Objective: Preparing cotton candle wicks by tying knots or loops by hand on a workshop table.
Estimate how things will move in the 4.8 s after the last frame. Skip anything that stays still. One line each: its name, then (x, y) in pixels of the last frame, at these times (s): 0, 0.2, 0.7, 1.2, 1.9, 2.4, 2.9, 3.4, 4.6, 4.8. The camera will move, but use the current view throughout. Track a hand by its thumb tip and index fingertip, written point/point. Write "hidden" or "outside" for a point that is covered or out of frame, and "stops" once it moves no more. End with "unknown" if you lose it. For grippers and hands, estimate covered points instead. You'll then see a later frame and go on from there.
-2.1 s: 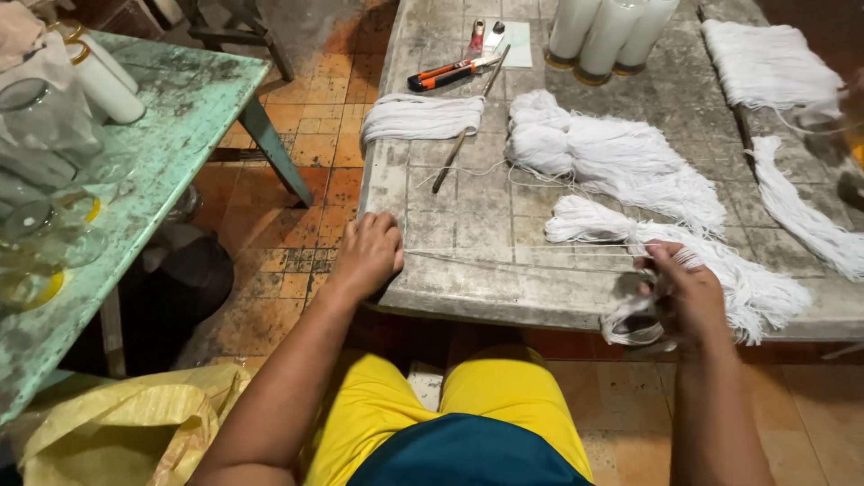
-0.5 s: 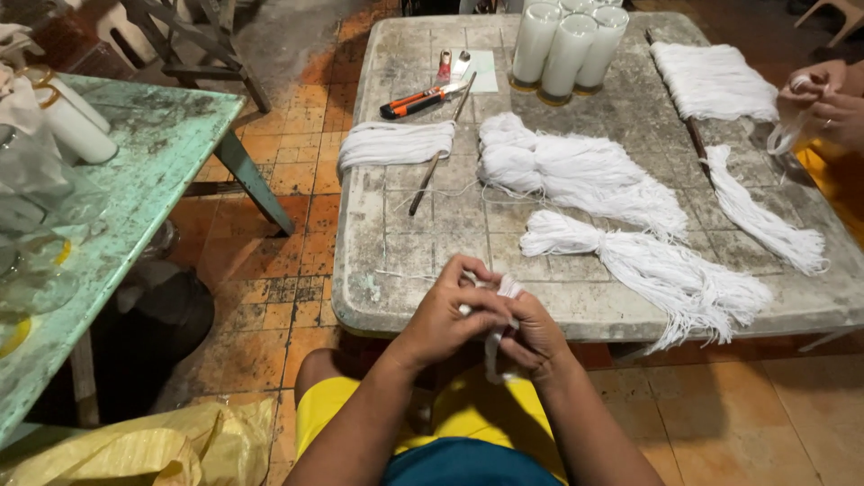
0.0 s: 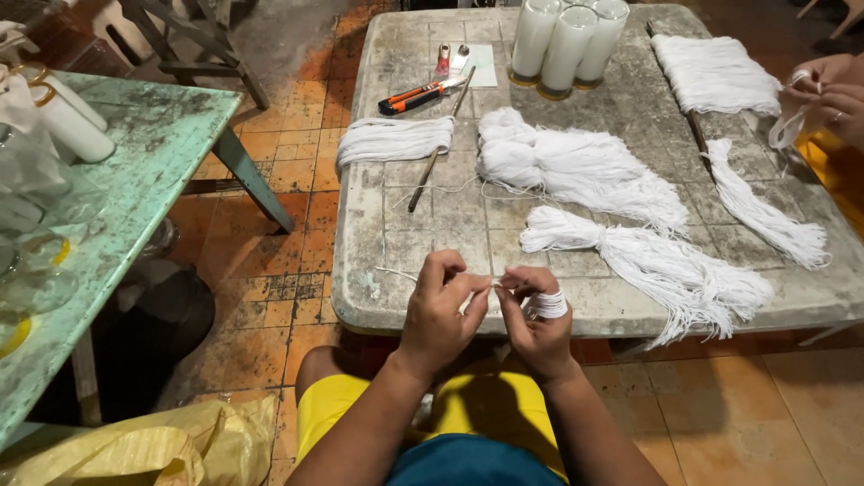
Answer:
bunch of looped white wicks: (547, 306) (548, 294) (535, 297) (528, 314) (774, 339) (577, 291) (552, 304) (617, 302) (625, 308) (620, 310)
single white wick strand: (479, 285) (487, 289) (487, 288) (467, 310) hidden hidden hidden hidden hidden hidden
single white wick strand: (439, 188) (439, 188) (439, 188) (439, 188) (450, 183) (495, 267) (495, 277) (514, 278) (505, 277) (501, 281)
left hand: (486, 286)/(485, 282) (493, 293)/(490, 286) (496, 289)/(493, 281) (513, 317)/(518, 304) (414, 186)/(410, 187) (466, 256)/(461, 253) (462, 279)/(461, 254) (424, 256)/(422, 263) (394, 260)/(389, 263) (391, 274)/(387, 277)
right hand: (497, 287)/(511, 267) (499, 285)/(510, 279) (534, 276)/(525, 289) (494, 317)/(497, 280) (756, 310)/(756, 294) (523, 304)/(543, 243) (519, 315)/(514, 305) (603, 274)/(602, 270) (618, 260)/(621, 285) (605, 261)/(620, 295)

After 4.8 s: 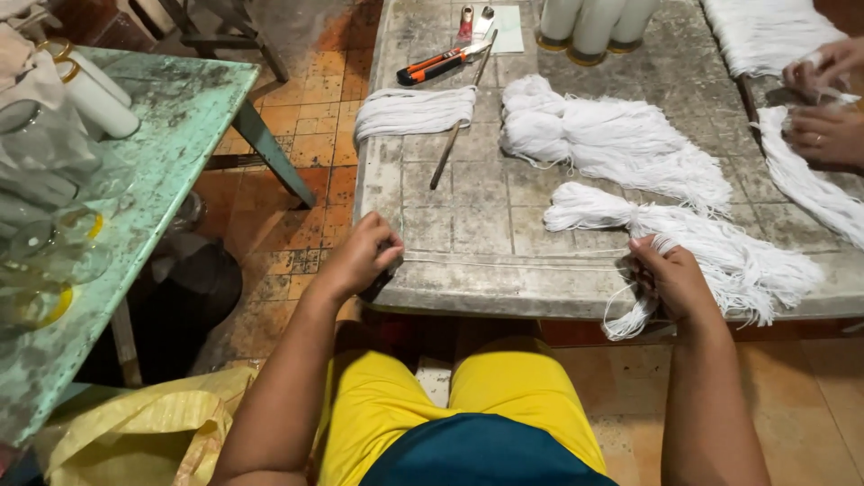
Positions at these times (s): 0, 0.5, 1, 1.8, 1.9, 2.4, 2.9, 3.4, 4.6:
bunch of looped white wicks: (643, 290) (642, 288) (703, 276) (571, 278) (573, 275) (549, 292) (569, 292) (566, 289) (760, 284)
single white wick strand: (516, 259) (508, 263) (531, 265) (516, 280) (519, 276) (515, 277) (517, 285) (526, 286) hidden
left hand: (403, 250)/(399, 253) (405, 260)/(395, 260) (410, 260)/(397, 230) (518, 278)/(518, 270) (515, 272)/(514, 265) (509, 270)/(507, 258) (510, 282)/(510, 280) (525, 283)/(523, 274) (553, 199)/(542, 206)
right hand: (629, 239)/(644, 275) (629, 243)/(638, 272) (679, 249)/(689, 248) (521, 274)/(521, 267) (533, 263)/(527, 258) (517, 279)/(519, 276) (522, 278)/(532, 273) (564, 267)/(558, 279) (678, 204)/(700, 195)

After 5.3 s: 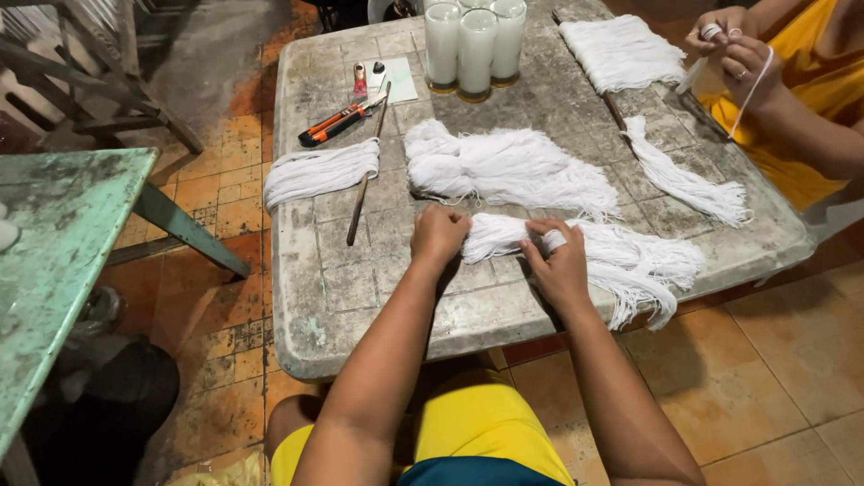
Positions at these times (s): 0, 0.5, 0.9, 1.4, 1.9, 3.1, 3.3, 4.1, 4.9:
bunch of looped white wicks: (556, 243) (552, 240) (520, 309) (469, 298) (468, 302) (535, 302) (534, 300) (570, 294) (471, 324)
single white wick strand: hidden (316, 238) (278, 321) (412, 309) (401, 322) (422, 278) (424, 275) (426, 264) (413, 305)
left hand: (467, 221)/(465, 224) (159, 222)/(154, 219) (387, 298)/(381, 292) (428, 316)/(414, 309) (424, 328)/(426, 330) (338, 316)/(330, 318) (329, 300)/(323, 301) (336, 274)/(322, 255) (435, 326)/(445, 305)
right hand: (521, 243)/(526, 226) (527, 243)/(530, 229) (445, 302)/(445, 266) (431, 322)/(423, 288) (435, 299)/(438, 301) (556, 248)/(550, 248) (554, 249)/(547, 250) (577, 247)/(579, 248) (436, 321)/(436, 321)

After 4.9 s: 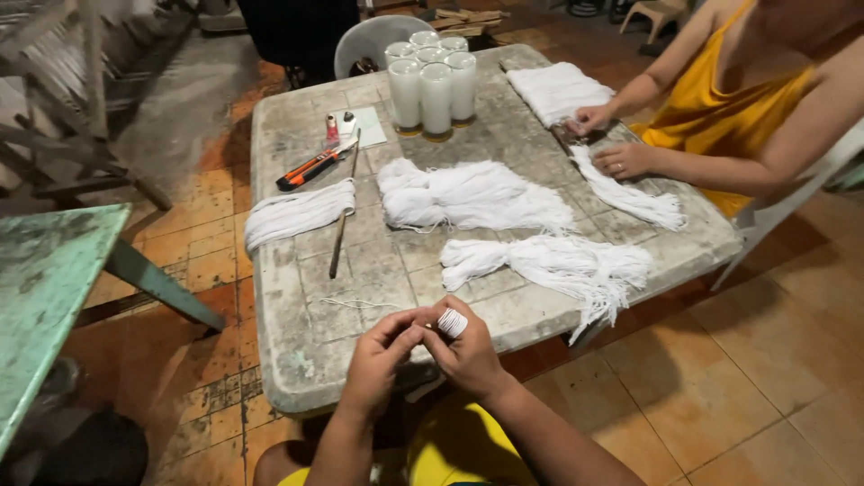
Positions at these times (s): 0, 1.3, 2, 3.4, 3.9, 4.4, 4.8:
bunch of looped white wicks: (452, 324) (430, 370) (458, 327) (549, 303) (512, 248) (508, 254) (501, 257)
single white wick strand: (398, 313) (390, 322) (419, 334) hidden hidden hidden hidden
left hand: (420, 331)/(427, 313) (441, 359)/(441, 347) (416, 336)/(413, 335) (441, 332)/(439, 330) (440, 243)/(438, 242) stops
right hand: (420, 325)/(420, 325) (425, 352)/(430, 356) (425, 326)/(426, 325) (586, 226)/(592, 227) (487, 245)/(487, 229) (479, 257)/(481, 239) (474, 264)/(476, 248)

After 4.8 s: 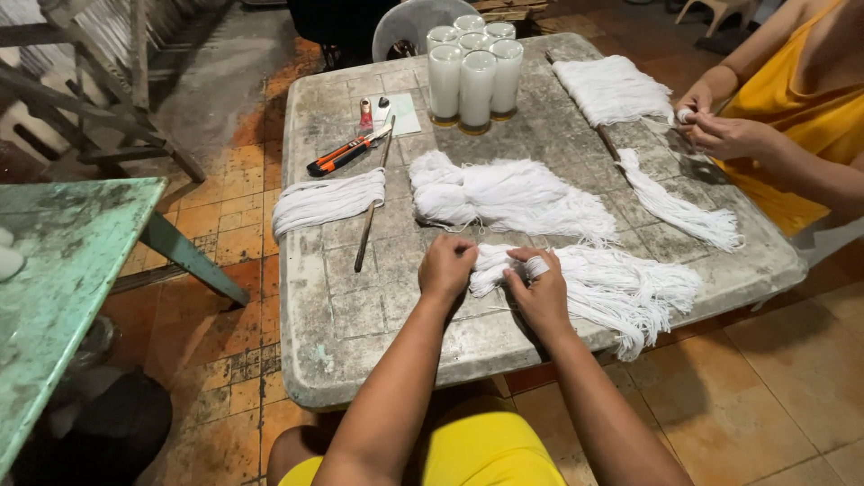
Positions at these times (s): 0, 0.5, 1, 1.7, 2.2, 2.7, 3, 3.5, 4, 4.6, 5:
bunch of looped white wicks: (536, 267) (534, 268) (507, 343) (477, 327) (525, 329) (529, 327) (526, 327) (526, 327) (530, 325) (515, 316) (485, 354)
single white wick strand: (475, 250) (412, 252) (379, 324) (434, 353) (434, 291) (424, 317) (424, 317) (428, 317) (439, 314) (397, 338) (397, 350)
left hand: (477, 250)/(475, 249) (332, 264)/(333, 253) (378, 331)/(380, 330) (435, 374)/(435, 375) (361, 308)/(365, 328) (312, 311)/(313, 306) (337, 344)/(336, 338) (347, 338)/(341, 338) (358, 334)/(349, 332) (319, 329)/(313, 311) (443, 355)/(444, 339)
right hand: (506, 272)/(509, 255) (517, 274)/(511, 275) (434, 336)/(427, 307) (442, 341)/(448, 338) (541, 270)/(532, 264) (553, 265)/(550, 269) (556, 264)/(550, 268) (553, 268)/(546, 271) (556, 268)/(551, 270) (478, 330)/(482, 328) (439, 354)/(441, 350)

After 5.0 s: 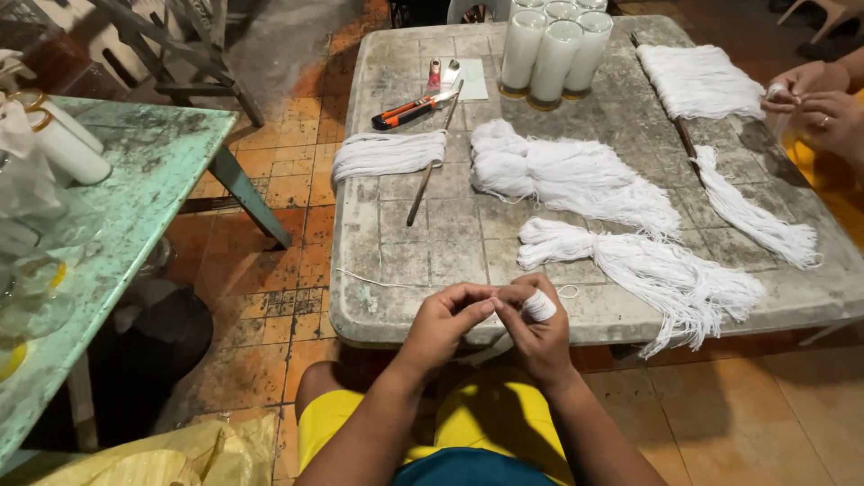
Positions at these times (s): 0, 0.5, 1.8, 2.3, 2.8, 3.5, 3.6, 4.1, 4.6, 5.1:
bunch of looped white wicks: (537, 308) (481, 364) (523, 309) (540, 307) (711, 280) (592, 239) (591, 237) (607, 258) (558, 279) (574, 293)
single white wick strand: (452, 290) (446, 312) (480, 303) (499, 327) hidden hidden hidden hidden hidden hidden
single white wick strand: hidden hidden hidden hidden hidden (525, 214) (517, 213) (280, 251) (493, 273) (467, 261)
left hand: (497, 302)/(498, 289) (505, 333)/(507, 320) (490, 304)/(487, 297) (489, 325)/(494, 318) (503, 268)/(502, 268) (523, 211)/(521, 211) (505, 214)/(506, 204) (238, 212)/(240, 210) (490, 268)/(495, 262) (358, 247)/(358, 242)
right hand: (493, 300)/(495, 297) (486, 316)/(469, 320) (521, 292)/(516, 305) (543, 268)/(543, 234) (746, 238)/(771, 231) (561, 237)/(564, 220) (560, 238)/(564, 223) (568, 240)/(574, 231) (508, 280)/(509, 275) (603, 245)/(599, 244)

